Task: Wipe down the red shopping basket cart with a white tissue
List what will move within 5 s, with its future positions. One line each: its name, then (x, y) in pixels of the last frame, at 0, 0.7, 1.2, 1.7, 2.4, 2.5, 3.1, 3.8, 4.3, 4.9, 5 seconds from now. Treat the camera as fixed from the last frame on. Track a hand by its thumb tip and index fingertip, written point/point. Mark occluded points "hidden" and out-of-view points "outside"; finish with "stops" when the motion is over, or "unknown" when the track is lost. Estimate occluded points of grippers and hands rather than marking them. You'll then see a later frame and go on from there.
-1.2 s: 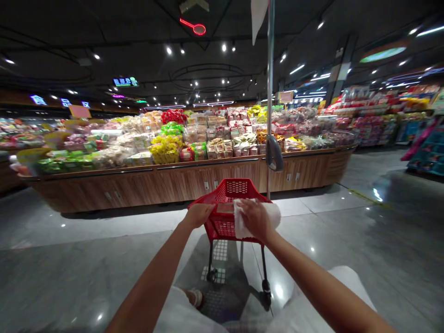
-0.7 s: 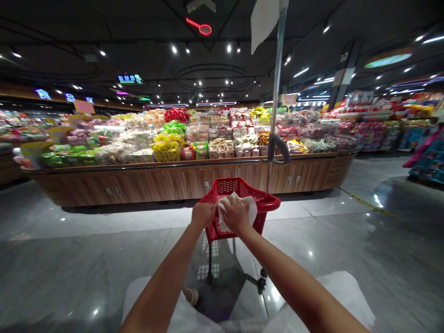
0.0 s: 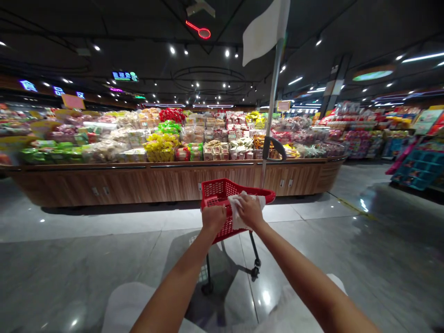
red shopping cart with flag: (229, 208) (229, 210) (229, 214) (228, 216) (229, 218) (232, 217) (239, 220) (244, 212) (245, 210) (238, 204) (236, 204)
white tissue: (245, 209) (262, 209) (254, 222) (269, 219) (265, 217) (273, 216) (245, 242) (255, 248) (257, 240) stops
left hand: (224, 206)/(220, 214) (215, 207)/(219, 206) (229, 218)/(233, 214) (234, 216)/(236, 205) (217, 238)/(225, 218) (222, 241)/(233, 223) (211, 237)/(209, 237) (235, 245)/(233, 239) (234, 235)/(237, 225) (250, 244)/(246, 235) (246, 245)/(242, 236)
right hand: (237, 205)/(234, 199) (258, 203)/(252, 195) (253, 216)/(243, 211) (262, 215)/(255, 209) (255, 211)/(250, 208) (254, 210)/(252, 211) (239, 241)/(232, 237) (248, 242)/(243, 241) (246, 239)/(249, 226) (256, 202)/(258, 209) (252, 202)/(252, 209)

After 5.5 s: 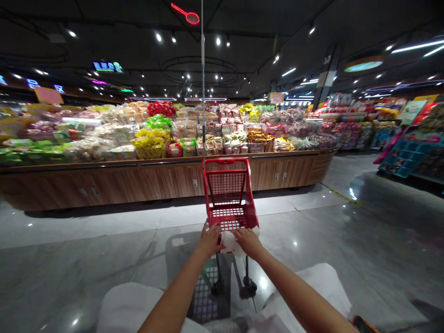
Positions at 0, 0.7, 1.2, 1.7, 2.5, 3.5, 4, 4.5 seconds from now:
white tissue: (237, 241) (239, 242) (245, 238) (250, 236) (245, 240) (250, 241) (254, 246) (263, 234)
left hand: (224, 247)/(225, 232) (221, 239)/(224, 237) (223, 238)/(227, 236) (223, 246)/(225, 241) (224, 244)/(227, 242) (226, 245)/(229, 229) (233, 242)/(235, 233) (211, 213)/(213, 207)
right hand: (236, 241)/(230, 233) (233, 243)/(228, 233) (231, 244)/(228, 231) (246, 241)/(241, 233) (233, 248)/(230, 237) (247, 245)/(240, 238) (240, 252)/(235, 238) (260, 235)/(254, 225)

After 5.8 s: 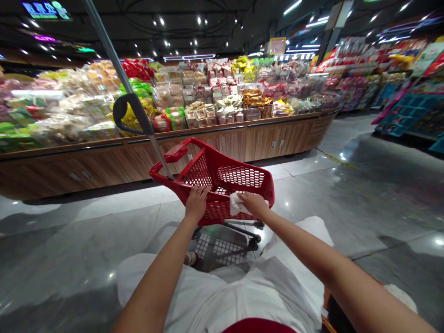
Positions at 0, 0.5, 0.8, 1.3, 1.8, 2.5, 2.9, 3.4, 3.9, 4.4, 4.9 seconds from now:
red shopping cart with flag: (218, 187) (217, 184) (221, 186) (235, 175) (242, 170) (246, 175) (253, 177) (244, 174) (232, 182) (222, 191) (223, 200)
white tissue: (241, 203) (221, 199) (225, 199) (227, 183) (257, 179) (264, 173) (253, 179) (278, 172) (266, 179) (251, 188) (255, 199)
left hand: (205, 196)/(210, 187) (207, 196)/(211, 187) (184, 191)/(189, 184) (208, 180)/(209, 170) (222, 164)/(220, 155) (227, 172)/(231, 169) (222, 176)/(225, 168) (260, 187)/(257, 172) unknown
right hand: (242, 201)/(239, 195) (220, 197)/(217, 190) (229, 197)/(221, 192) (232, 185)/(225, 174) (255, 178)/(248, 171) (248, 169)/(243, 165) (237, 187)/(232, 179) (270, 178)/(264, 175) (247, 184)/(242, 178) (233, 195)/(233, 196) (236, 210)/(233, 206)

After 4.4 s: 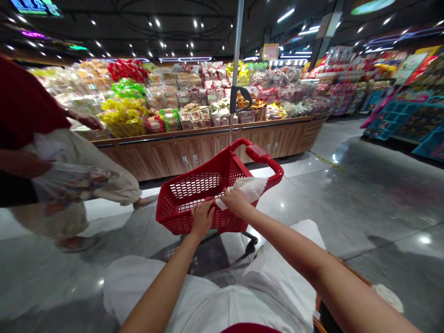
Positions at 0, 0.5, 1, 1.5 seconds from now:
red shopping cart with flag: (215, 194) (216, 204) (218, 202) (220, 201)
white tissue: (244, 191) (248, 202) (216, 220) (221, 219)
left hand: (212, 208)/(214, 201) (211, 230)/(208, 217) (191, 239)/(190, 236) (193, 237)/(190, 236)
right hand: (226, 199)/(226, 200) (229, 214)/(226, 209) (196, 232)/(195, 231) (201, 231)/(201, 230)

